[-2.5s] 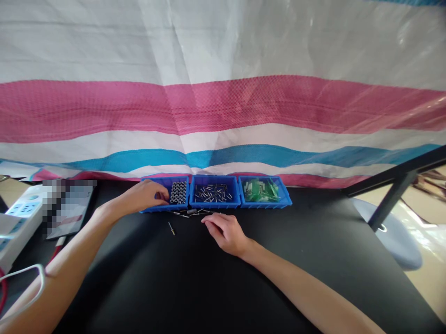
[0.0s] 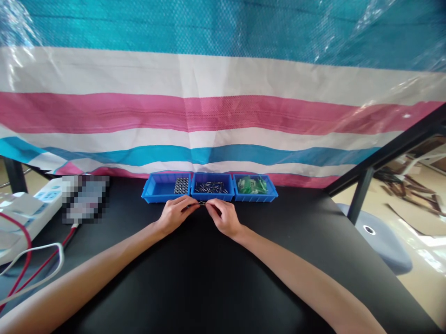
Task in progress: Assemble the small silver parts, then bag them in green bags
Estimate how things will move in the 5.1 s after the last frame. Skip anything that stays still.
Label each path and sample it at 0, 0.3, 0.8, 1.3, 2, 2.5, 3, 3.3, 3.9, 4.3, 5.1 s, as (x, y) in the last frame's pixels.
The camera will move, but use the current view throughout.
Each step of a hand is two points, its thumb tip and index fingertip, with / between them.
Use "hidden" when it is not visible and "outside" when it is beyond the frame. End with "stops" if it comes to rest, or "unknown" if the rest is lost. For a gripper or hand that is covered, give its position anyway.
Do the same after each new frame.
right hand: (208, 205)/(204, 207) (205, 207)/(204, 213) (208, 206)/(205, 209) (206, 208)/(200, 207) (207, 209)/(205, 213) (202, 214)/(204, 221) (204, 210)/(204, 216) (203, 212)/(200, 208) (203, 213)/(202, 217) (205, 210)/(201, 213) (201, 215)/(200, 215)

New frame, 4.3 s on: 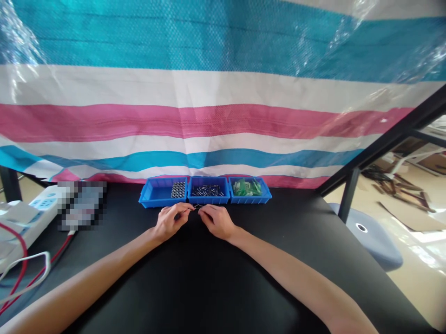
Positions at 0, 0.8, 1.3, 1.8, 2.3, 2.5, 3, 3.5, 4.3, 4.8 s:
left hand: (188, 210)/(190, 211) (194, 214)/(194, 209) (191, 208)/(194, 201) (188, 205)/(190, 205) (189, 207)/(192, 206) (189, 206)/(192, 205) (193, 210)/(195, 206) (192, 209)/(195, 208) (190, 206)/(190, 201) (190, 207)/(190, 201)
right hand: (201, 212)/(198, 215) (198, 217)/(197, 218) (211, 201)/(207, 206) (209, 208)/(208, 209) (213, 207)/(210, 206) (208, 206)/(206, 207) (206, 208)/(202, 208) stops

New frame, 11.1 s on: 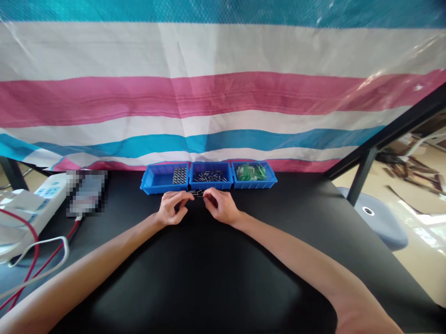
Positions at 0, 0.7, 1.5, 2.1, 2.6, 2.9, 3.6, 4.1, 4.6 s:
left hand: (183, 206)/(193, 201) (186, 200)/(194, 199) (191, 194)/(192, 192) stops

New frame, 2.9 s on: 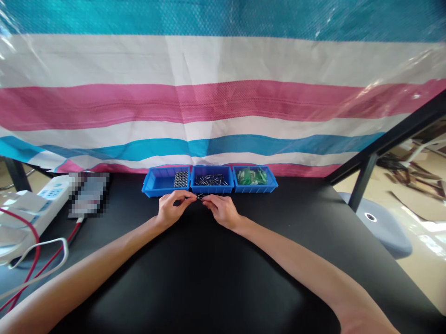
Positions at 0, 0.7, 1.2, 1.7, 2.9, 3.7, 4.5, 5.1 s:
left hand: (193, 198)/(192, 195) (193, 198)/(192, 194) (193, 199)/(192, 195) (193, 198)/(193, 195) (193, 200)/(191, 196) (185, 206)/(193, 202) (192, 199)/(192, 196) (193, 198)/(192, 194)

